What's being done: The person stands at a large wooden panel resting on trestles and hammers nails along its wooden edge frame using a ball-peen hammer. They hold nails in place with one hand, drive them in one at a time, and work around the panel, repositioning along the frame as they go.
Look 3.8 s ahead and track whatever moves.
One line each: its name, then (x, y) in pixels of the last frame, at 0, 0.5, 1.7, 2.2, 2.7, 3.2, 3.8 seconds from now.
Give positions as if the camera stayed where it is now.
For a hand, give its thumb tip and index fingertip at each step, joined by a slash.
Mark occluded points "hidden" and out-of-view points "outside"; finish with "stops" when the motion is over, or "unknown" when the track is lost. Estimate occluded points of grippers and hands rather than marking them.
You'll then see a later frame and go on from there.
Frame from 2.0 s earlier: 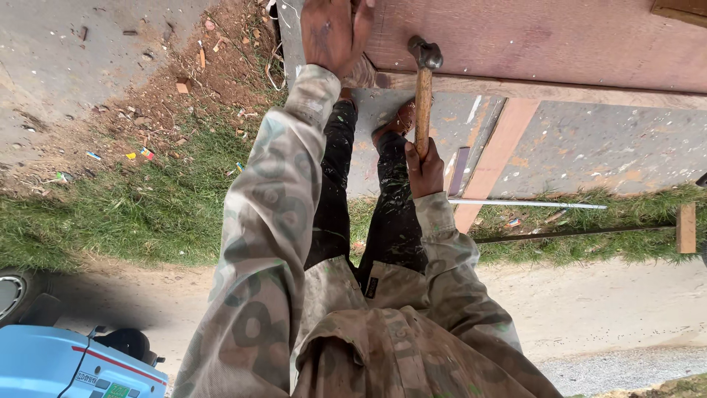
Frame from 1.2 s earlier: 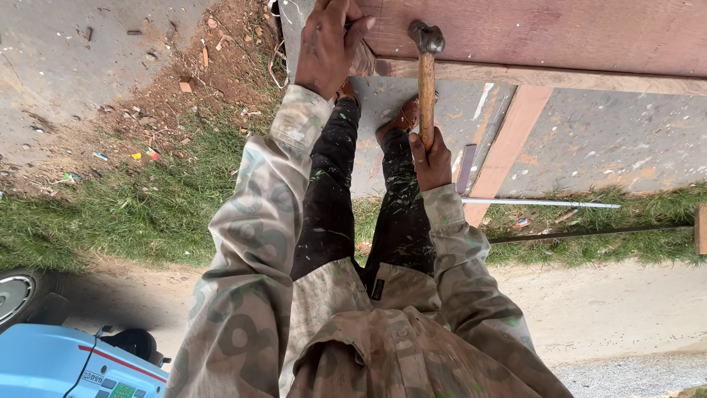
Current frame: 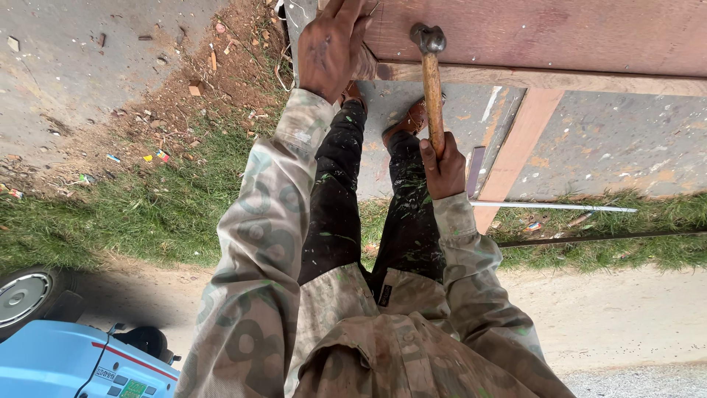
ball-peen hammer with wooden handle: (432, 77) (456, 114) (532, 272) (484, 228) (445, 153) (396, 85) (467, 4)
left hand: (365, 19)/(363, 8) (365, 31)/(364, 21) outside outside outside outside outside
right hand: (423, 140)/(433, 150) (431, 161)/(436, 162) (430, 183)/(436, 170) (413, 174)/(422, 162) (405, 150)/(415, 138) (401, 143)/(414, 137) (445, 79)/(457, 80)

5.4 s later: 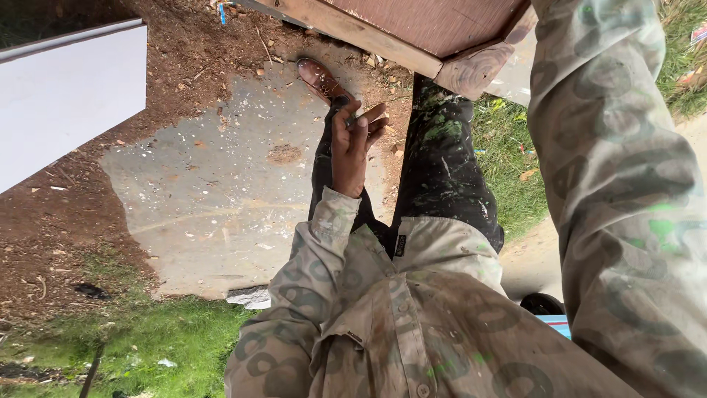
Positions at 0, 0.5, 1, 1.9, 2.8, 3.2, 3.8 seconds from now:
ball-peen hammer with wooden handle: hidden hidden (469, 16) (449, 65) (458, 68) (463, 74) (485, 122)
left hand: (361, 122)/(362, 111) (417, 57)/(417, 52) (404, 12)/(399, 12) outside outside outside (421, 58)/(420, 46)

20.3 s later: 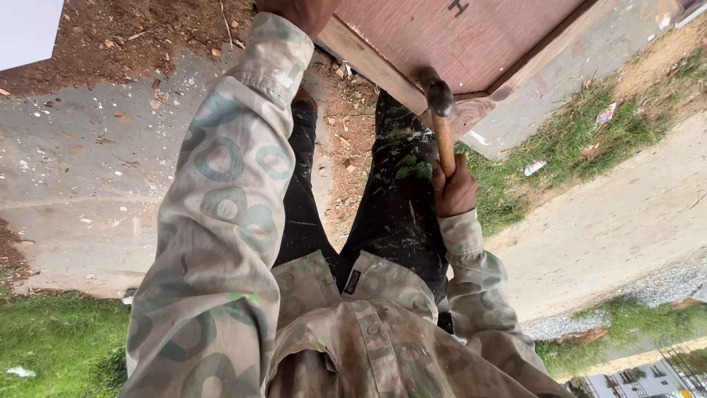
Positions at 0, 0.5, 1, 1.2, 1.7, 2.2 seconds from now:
ball-peen hammer with wooden handle: (442, 124) (437, 122) (432, 116) (426, 118) (419, 119) (479, 182)
small metal nail: hidden hidden hidden (402, 54) (384, 67) (384, 67)
right hand: (441, 163)/(450, 166) (441, 166)/(447, 167) (423, 161)/(433, 165) (419, 169)/(427, 172) (416, 172)/(423, 174) (430, 210)/(430, 206)

